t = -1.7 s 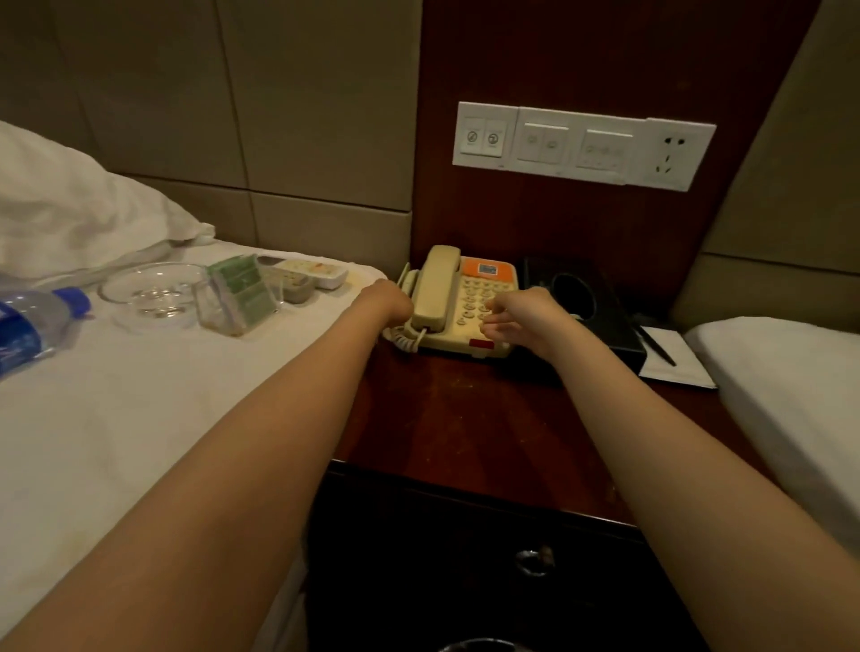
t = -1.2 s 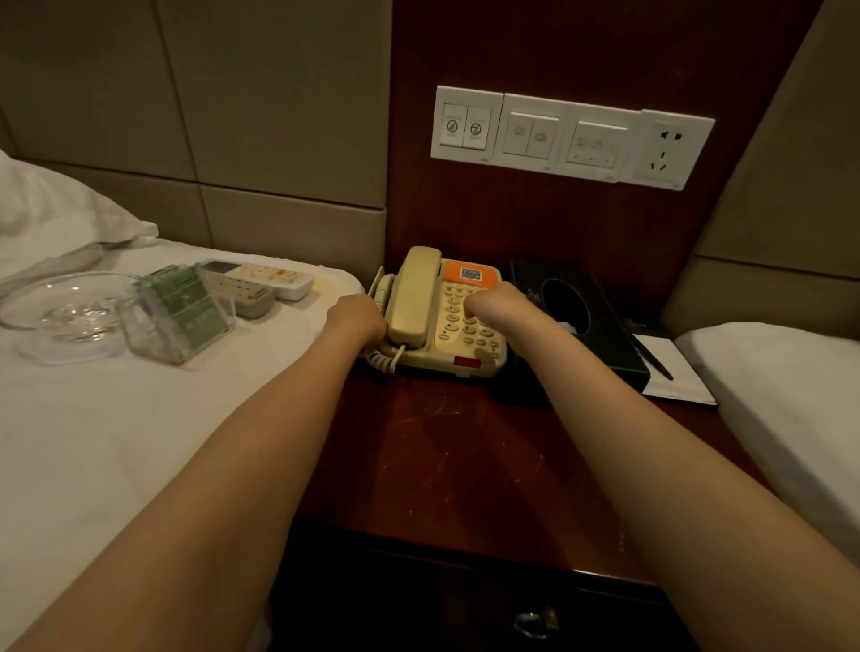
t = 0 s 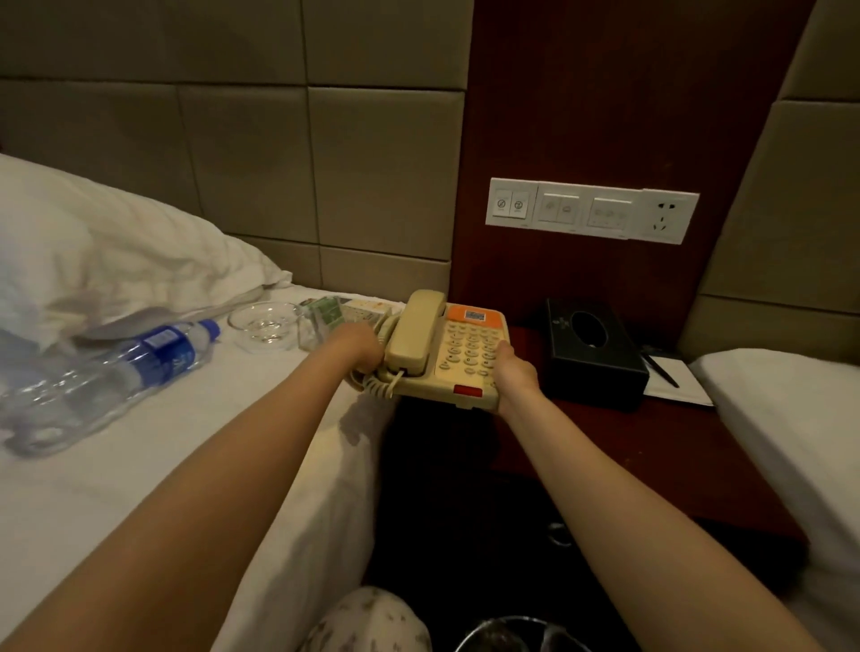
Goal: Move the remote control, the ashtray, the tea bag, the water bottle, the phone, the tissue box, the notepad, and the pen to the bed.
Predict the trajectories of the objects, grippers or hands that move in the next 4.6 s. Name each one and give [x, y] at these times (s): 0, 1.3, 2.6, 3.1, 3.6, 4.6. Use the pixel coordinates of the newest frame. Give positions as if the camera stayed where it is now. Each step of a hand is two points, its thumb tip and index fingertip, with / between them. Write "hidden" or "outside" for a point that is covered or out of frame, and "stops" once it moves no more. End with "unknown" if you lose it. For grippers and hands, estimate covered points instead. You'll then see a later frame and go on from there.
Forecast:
beige corded telephone: [446, 352] [243, 393] [237, 390] stops
left hand: [367, 356]/[361, 362] [97, 406]/[96, 415] [231, 338]/[252, 333] [411, 357]/[439, 354] [530, 398]/[538, 371] [586, 341]/[555, 339]
right hand: [498, 343]/[484, 363] [303, 403]/[275, 428] [321, 361]/[321, 380] [487, 356]/[476, 360] [598, 380]/[601, 363] [611, 342]/[612, 352]

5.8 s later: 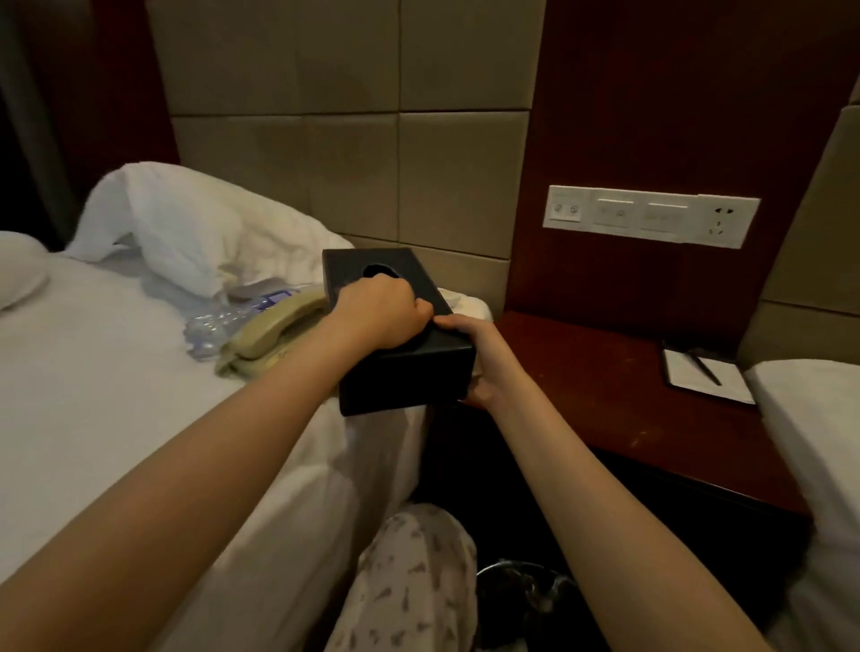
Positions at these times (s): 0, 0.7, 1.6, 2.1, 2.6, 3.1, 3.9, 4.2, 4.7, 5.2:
black tissue box: [396, 329] [134, 411] [109, 410] stops
white notepad in black holder: [707, 375] [707, 375] [707, 375] [707, 375] [707, 375] [704, 367] [687, 365] [659, 350] [553, 345] [397, 353]
black pen: [704, 368] [704, 368] [704, 368] [704, 368] [704, 368] [704, 368] [659, 355] [630, 335] [525, 325] [360, 338]
left hand: [423, 295]/[397, 321] [193, 344]/[166, 354] [290, 329]/[276, 312] [515, 342]/[505, 342] [642, 359]/[643, 359] [688, 363]/[688, 351] [682, 361]/[676, 361] [653, 348]/[646, 343] [545, 339]/[544, 336] [385, 345]/[383, 335]
right hand: [427, 323]/[418, 329] [214, 372]/[207, 383] [331, 340]/[320, 341] [524, 348]/[515, 342] [695, 359]/[687, 362] [737, 377]/[741, 379] [708, 370]/[710, 375] [676, 361]/[685, 368] [568, 355]/[580, 361] [414, 357]/[412, 359]

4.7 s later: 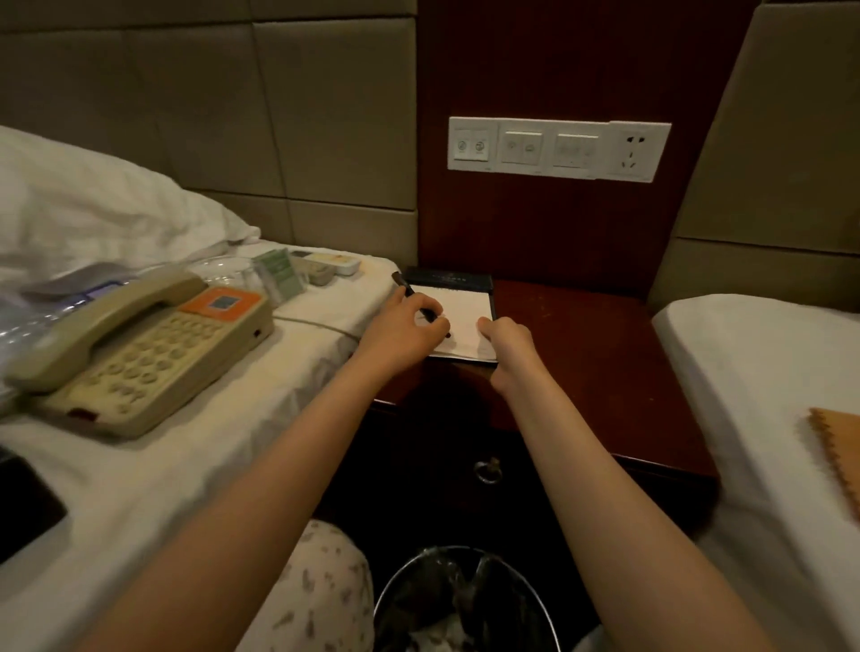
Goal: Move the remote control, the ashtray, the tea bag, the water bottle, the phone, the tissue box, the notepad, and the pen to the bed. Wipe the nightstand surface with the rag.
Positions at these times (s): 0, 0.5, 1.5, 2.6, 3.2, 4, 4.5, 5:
white notepad in black holder: [454, 319] [244, 363] outside outside outside hidden hidden hidden
black pen: [417, 301] [148, 369] hidden hidden hidden hidden hidden hidden
left hand: [443, 315]/[444, 308] [210, 362]/[213, 346] unknown
right hand: [473, 328]/[490, 329] [270, 364]/[276, 362] outside outside outside [514, 427]/[490, 420] [697, 431]/[674, 413] outside

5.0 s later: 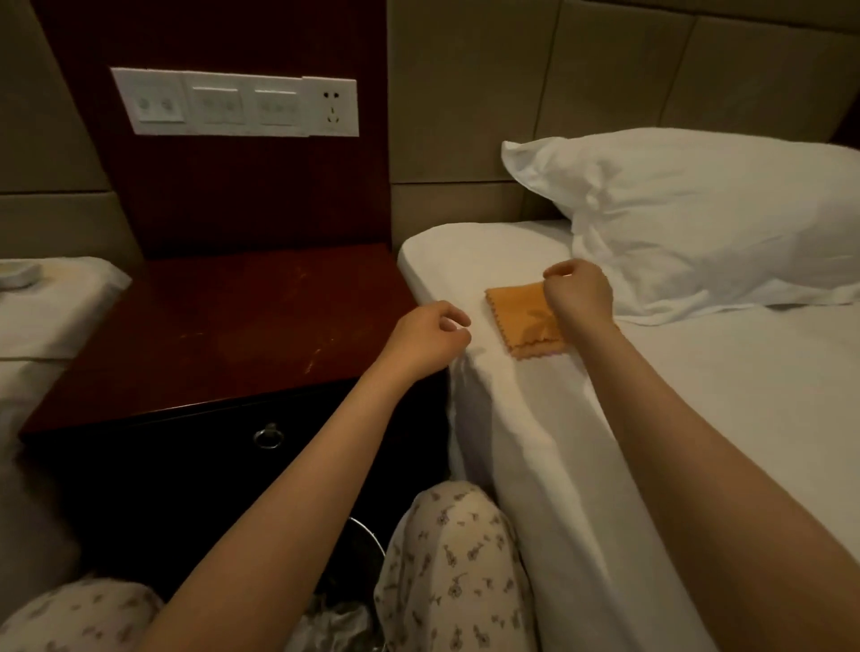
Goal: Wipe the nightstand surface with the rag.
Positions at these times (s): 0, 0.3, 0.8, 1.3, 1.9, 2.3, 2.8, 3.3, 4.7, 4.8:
orange rag: [529, 319] [527, 317] [384, 270] [240, 271] [190, 285] [174, 272] [190, 268] [275, 261] [363, 271] [364, 279]
left hand: [463, 329]/[473, 323] [493, 327]/[487, 314] [392, 296]/[350, 271] [212, 262]/[204, 240] [187, 298]/[187, 267] [172, 283]/[167, 257] [189, 278]/[179, 255] [273, 265]/[266, 250] [362, 281]/[357, 262] [364, 291]/[357, 268]
right hand: [559, 282]/[547, 271] [553, 298]/[563, 284] [403, 249]/[408, 242] [258, 258]/[265, 256] [181, 299]/[191, 269] [172, 281]/[172, 256] [186, 274]/[192, 251] [271, 260]/[277, 249] [366, 271]/[369, 261] [365, 278]/[369, 268]

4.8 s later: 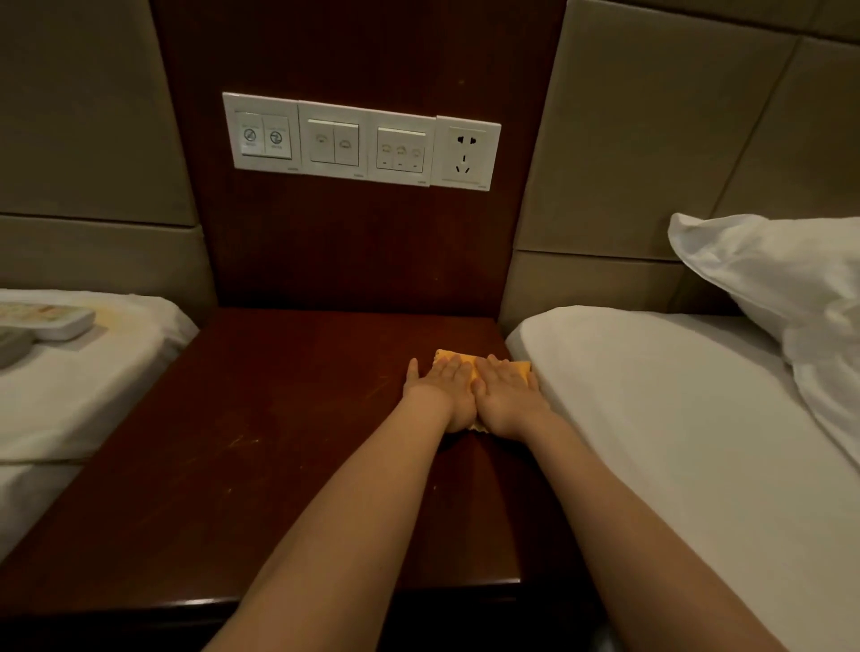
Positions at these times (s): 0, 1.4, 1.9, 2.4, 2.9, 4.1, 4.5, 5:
orange rag: [478, 383] [442, 590] outside [398, 387] [379, 365] [375, 470] [368, 546] outside
left hand: [472, 393]/[463, 357] [450, 556]/[447, 526] [392, 608]/[387, 591] [384, 347]/[396, 336] [361, 345]/[375, 330] [364, 453]/[362, 446] [339, 520]/[358, 508] outside
right hand: [476, 375]/[477, 356] [452, 596]/[456, 511] [437, 640]/[417, 601] [423, 370]/[403, 342] [386, 351]/[384, 337] [379, 462]/[382, 431] [374, 535]/[378, 499] outside

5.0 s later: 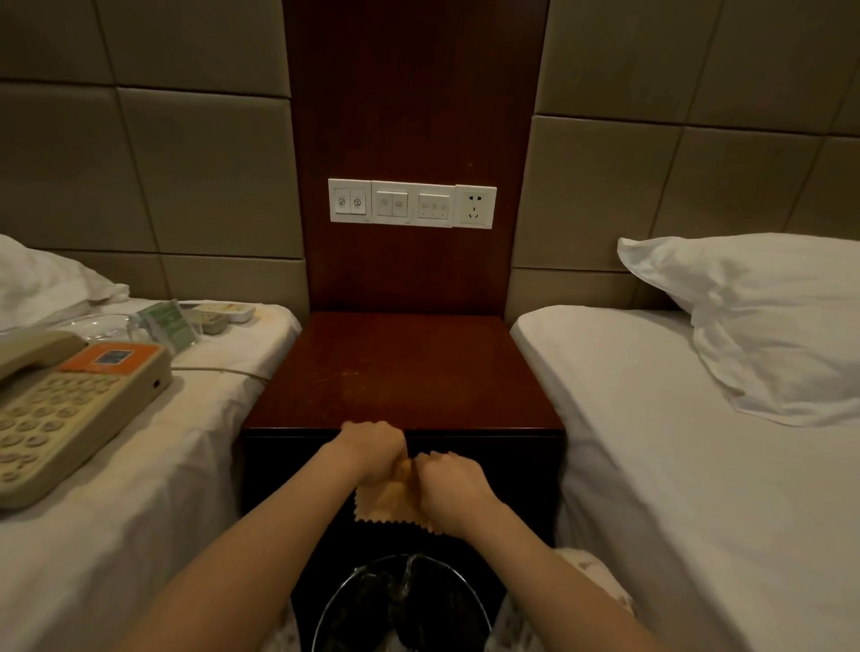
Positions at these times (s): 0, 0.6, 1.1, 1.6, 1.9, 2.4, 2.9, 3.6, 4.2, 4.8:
orange rag: [396, 493] [459, 403] [423, 422] [398, 378] [395, 363] [360, 353] [344, 374] [364, 423] [400, 395] [363, 382]
left hand: [394, 464]/[399, 471] [441, 399]/[439, 399] [428, 411]/[410, 417] [385, 375]/[385, 375] [387, 355]/[379, 357] [340, 341]/[343, 341] [323, 369]/[325, 370] [351, 415]/[337, 414] [374, 380]/[376, 376] [338, 365]/[346, 361]
right hand: [426, 480]/[420, 476] [463, 408]/[461, 402] [445, 416]/[441, 414] [407, 375]/[406, 369] [401, 360]/[401, 355] [364, 350]/[359, 345] [351, 373]/[344, 367] [369, 415]/[361, 420] [409, 376]/[401, 380] [369, 366]/[369, 366]

